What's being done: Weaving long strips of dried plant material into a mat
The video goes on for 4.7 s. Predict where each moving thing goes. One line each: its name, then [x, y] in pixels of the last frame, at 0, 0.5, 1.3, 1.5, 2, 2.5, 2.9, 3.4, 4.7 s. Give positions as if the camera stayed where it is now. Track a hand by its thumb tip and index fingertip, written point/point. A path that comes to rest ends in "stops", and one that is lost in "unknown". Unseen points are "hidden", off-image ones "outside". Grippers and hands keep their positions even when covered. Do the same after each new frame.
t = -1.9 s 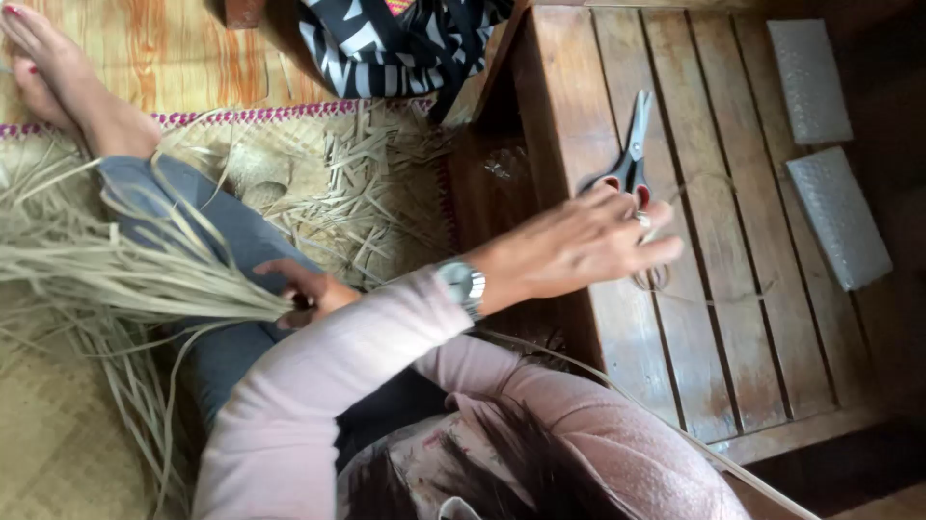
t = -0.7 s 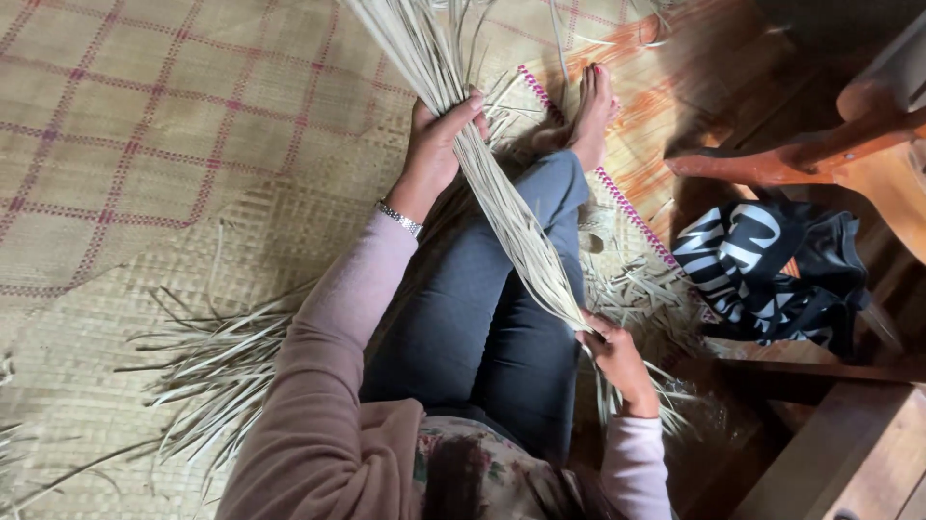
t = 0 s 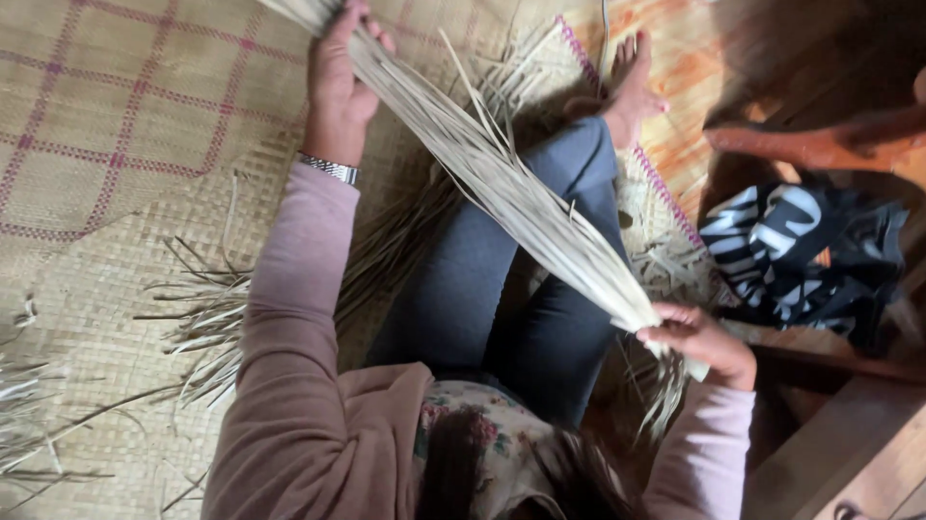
bundle of dried plant strips: [485, 173] [432, 175] [487, 227] [493, 229] [491, 232] [503, 235] [512, 244] [532, 248] [501, 201]
left hand: [352, 6]/[350, 4] [366, 83]/[354, 71] [362, 168]/[356, 156] [415, 161]/[425, 143] [438, 159]/[429, 164] [521, 214]/[519, 229] [526, 116]/[545, 110] [363, 133]/[369, 122] [524, 274]/[544, 253]
right hand: [648, 339]/[636, 314] [553, 264]/[573, 221] [637, 298]/[647, 292] [625, 293]/[633, 296] [641, 293]/[644, 283] [593, 273]/[606, 252] [616, 298]/[628, 284] [682, 363]/[691, 359] [560, 236]/[586, 215]

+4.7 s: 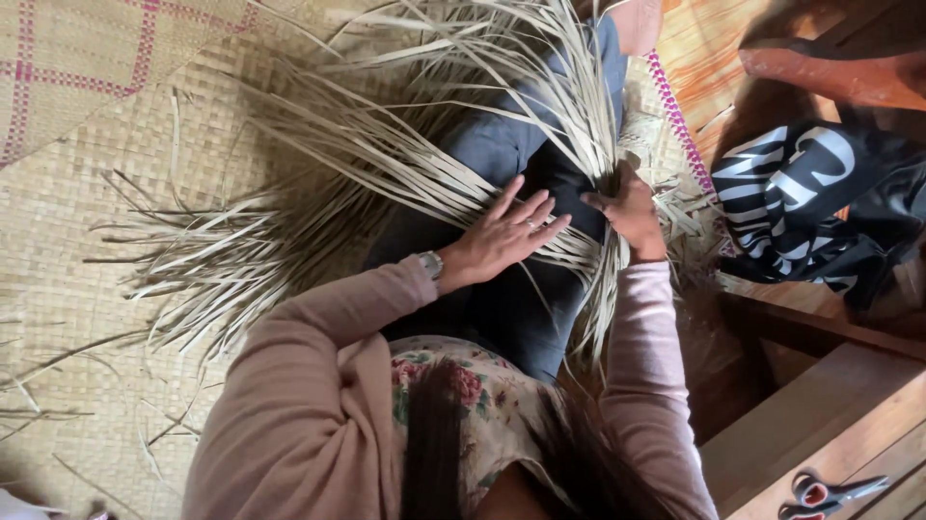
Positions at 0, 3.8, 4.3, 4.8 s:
bundle of dried plant strips: [514, 152] [584, 154] stops
right hand: [577, 198]/[608, 175] [667, 218]/[668, 204] [619, 161]/[641, 135] [792, 125]/[751, 153]

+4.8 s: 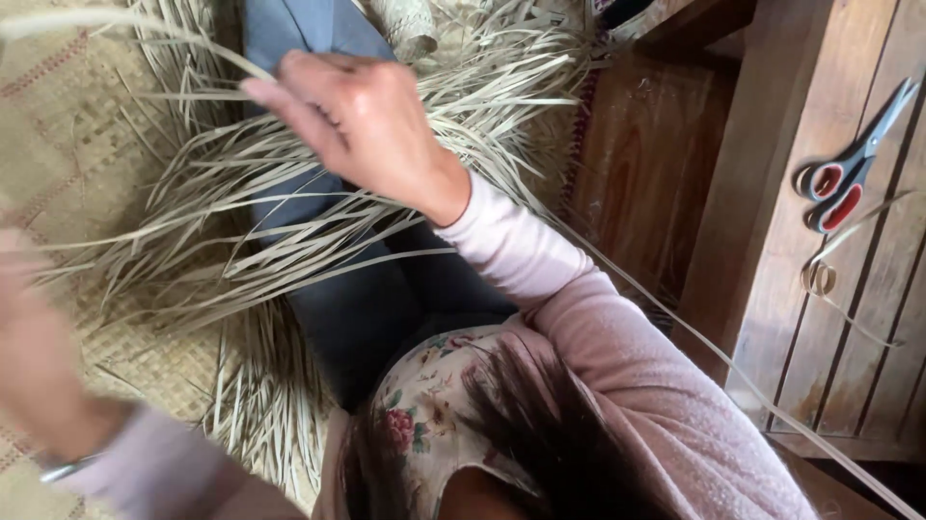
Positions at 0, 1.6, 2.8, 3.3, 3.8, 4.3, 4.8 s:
few long dried plant strips: [188, 39] hidden [334, 202] [322, 212] [380, 175] [332, 151] [333, 162]
right hand: [262, 81]/[302, 114] [381, 99]/[374, 112] outside outside outside [351, 68]/[304, 49] [403, 47]/[386, 42]

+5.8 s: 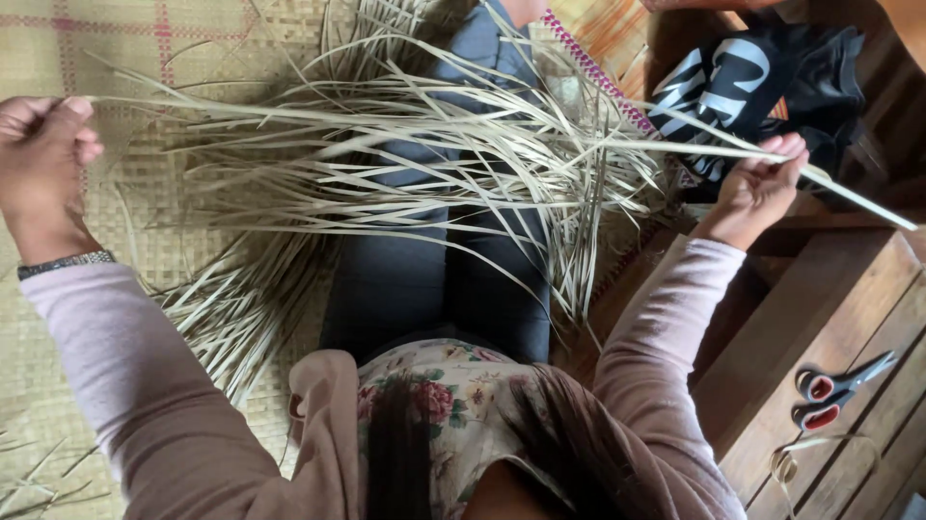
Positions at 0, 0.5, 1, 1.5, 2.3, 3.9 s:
few long dried plant strips: [449, 127] [426, 99] [428, 123] [432, 149] [419, 164] [516, 56]
left hand: [75, 102]/[67, 104] [30, 49]/[51, 53] [343, 108]/[366, 97] [385, 48]/[398, 58] outside outside
right hand: [809, 160]/[801, 143] [723, 95]/[809, 75] [468, 211]/[458, 214] [470, 262]/[473, 241] [515, 338]/[524, 330] [517, 278]/[456, 215]

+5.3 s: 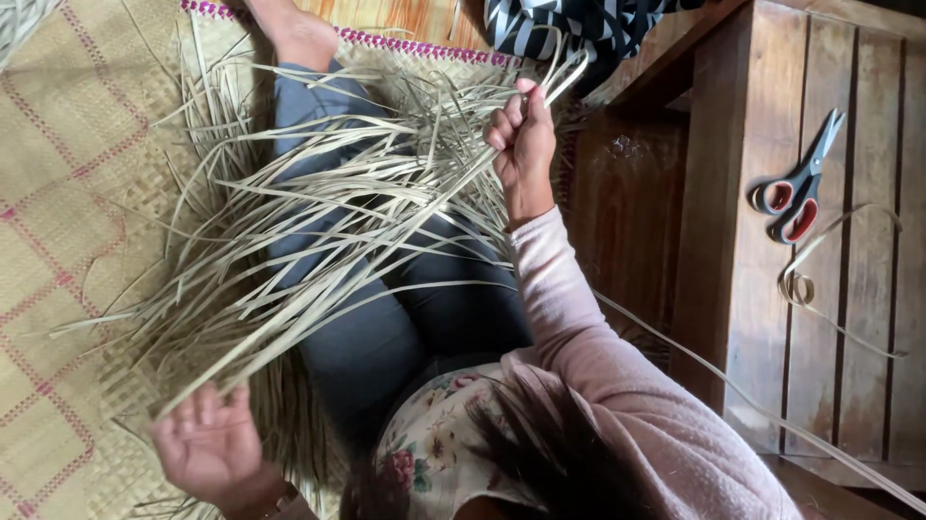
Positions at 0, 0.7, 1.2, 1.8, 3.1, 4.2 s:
few long dried plant strips: [369, 257] [373, 258] [371, 265] [385, 303] [399, 346] [435, 366]
left hand: [142, 420]/[175, 444] [164, 397]/[158, 392] [131, 393]/[115, 400] [186, 407]/[165, 390] [261, 375]/[243, 363] [338, 364]/[259, 339]
right hand: [545, 88]/[525, 85] [575, 95]/[534, 84] [607, 108]/[587, 113] [585, 165]/[569, 176] [418, 324]/[433, 323] [496, 191]/[479, 202]

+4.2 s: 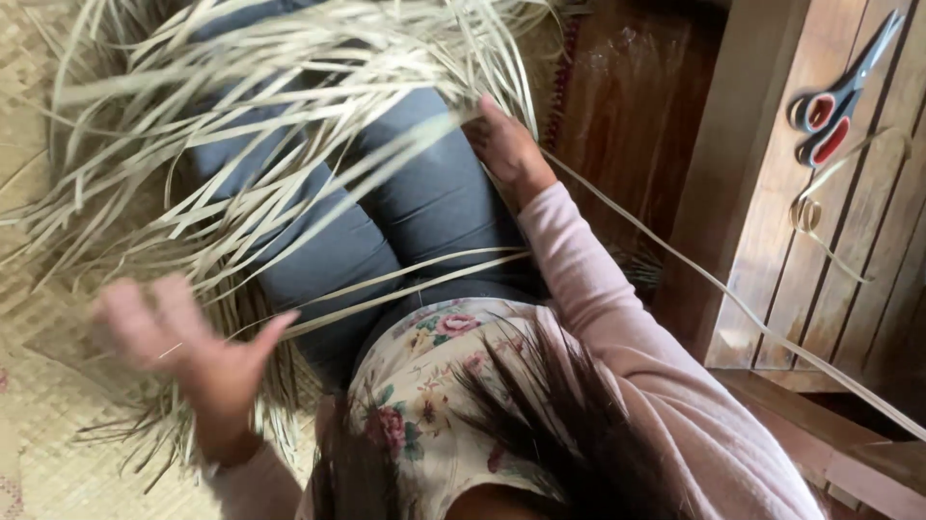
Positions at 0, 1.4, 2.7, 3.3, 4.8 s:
bundle of dried plant strips: [282, 101] [282, 101] [282, 101] [190, 142] [163, 63]
left hand: [291, 307]/[187, 272] [363, 164]/[377, 151] [315, 199]/[312, 173] [241, 165]/[133, 104] outside
right hand: [486, 98]/[462, 108] [385, 204]/[369, 198] outside [331, 179]/[346, 79] [230, 157]/[170, 103]

